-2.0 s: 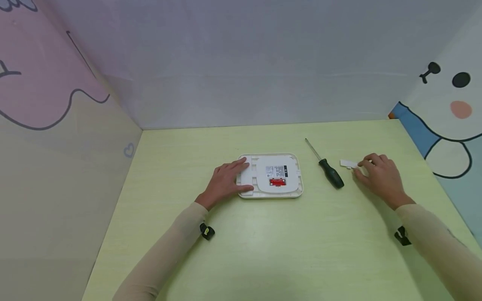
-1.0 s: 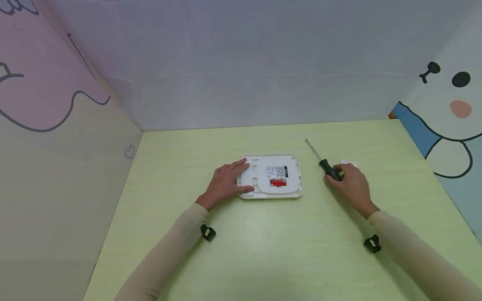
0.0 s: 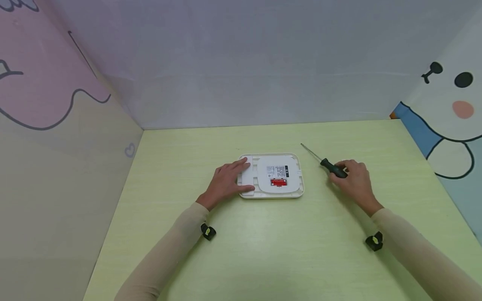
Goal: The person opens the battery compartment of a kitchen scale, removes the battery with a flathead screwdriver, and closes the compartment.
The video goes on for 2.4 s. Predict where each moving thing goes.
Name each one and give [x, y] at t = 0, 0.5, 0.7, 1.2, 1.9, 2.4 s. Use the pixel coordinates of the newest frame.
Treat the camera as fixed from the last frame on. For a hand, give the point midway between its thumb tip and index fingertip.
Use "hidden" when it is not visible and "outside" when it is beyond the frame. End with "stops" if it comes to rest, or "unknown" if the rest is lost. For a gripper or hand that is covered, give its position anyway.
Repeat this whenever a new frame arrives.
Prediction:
screwdriver with dark green handle: [327, 164] [330, 155] [329, 153] [324, 168] [320, 168] [313, 161]
right hand: [333, 171] [338, 162] [338, 159] [334, 169] [329, 166] [321, 158]

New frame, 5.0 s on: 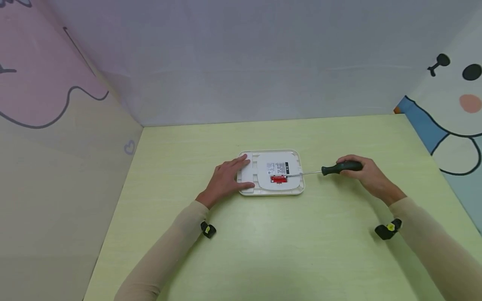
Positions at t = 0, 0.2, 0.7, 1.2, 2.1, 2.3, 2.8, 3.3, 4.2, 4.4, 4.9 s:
screwdriver with dark green handle: [327, 171] [327, 171] [328, 169] [334, 163] [340, 156] [336, 158] [332, 162] [331, 165] stops
right hand: [337, 167] [336, 168] [338, 166] [346, 161] [348, 159] [345, 163] [339, 169] [338, 172] [334, 173] [334, 173] [350, 160]

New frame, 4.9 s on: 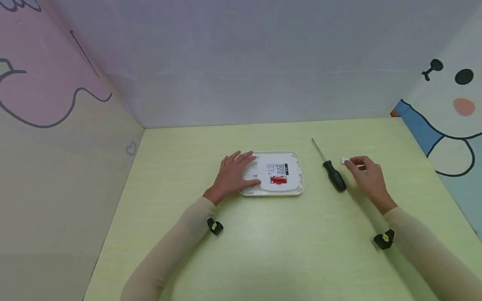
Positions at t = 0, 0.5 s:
left hand: [257, 169] [284, 167]
right hand: [348, 161] [375, 159]

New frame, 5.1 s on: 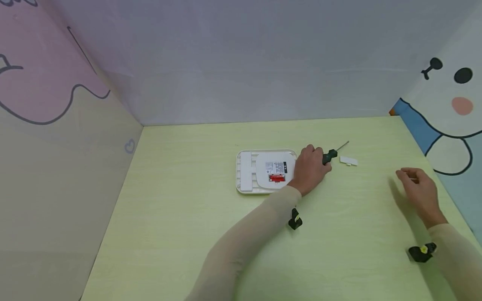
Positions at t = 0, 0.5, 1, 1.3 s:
screwdriver with dark green handle: [331, 155] [327, 153] [311, 150] hidden
left hand: [324, 162] [318, 157] [302, 155] unknown
right hand: [397, 172] [395, 170] [388, 167] unknown

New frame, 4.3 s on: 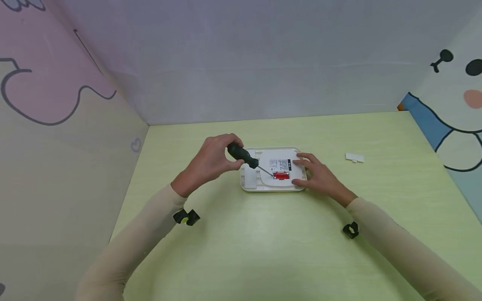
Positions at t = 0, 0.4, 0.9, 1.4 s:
screwdriver with dark green handle: [251, 161] [256, 160] [261, 159] hidden
left hand: [241, 157] [248, 155] [255, 153] unknown

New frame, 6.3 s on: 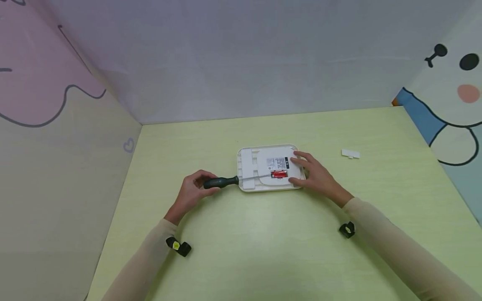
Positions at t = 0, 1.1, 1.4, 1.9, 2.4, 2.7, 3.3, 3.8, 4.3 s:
screwdriver with dark green handle: [234, 181] [205, 145] stops
left hand: [216, 183] [193, 153] [193, 152] [195, 156] [196, 158] [196, 154] [210, 150] [235, 157] [250, 172]

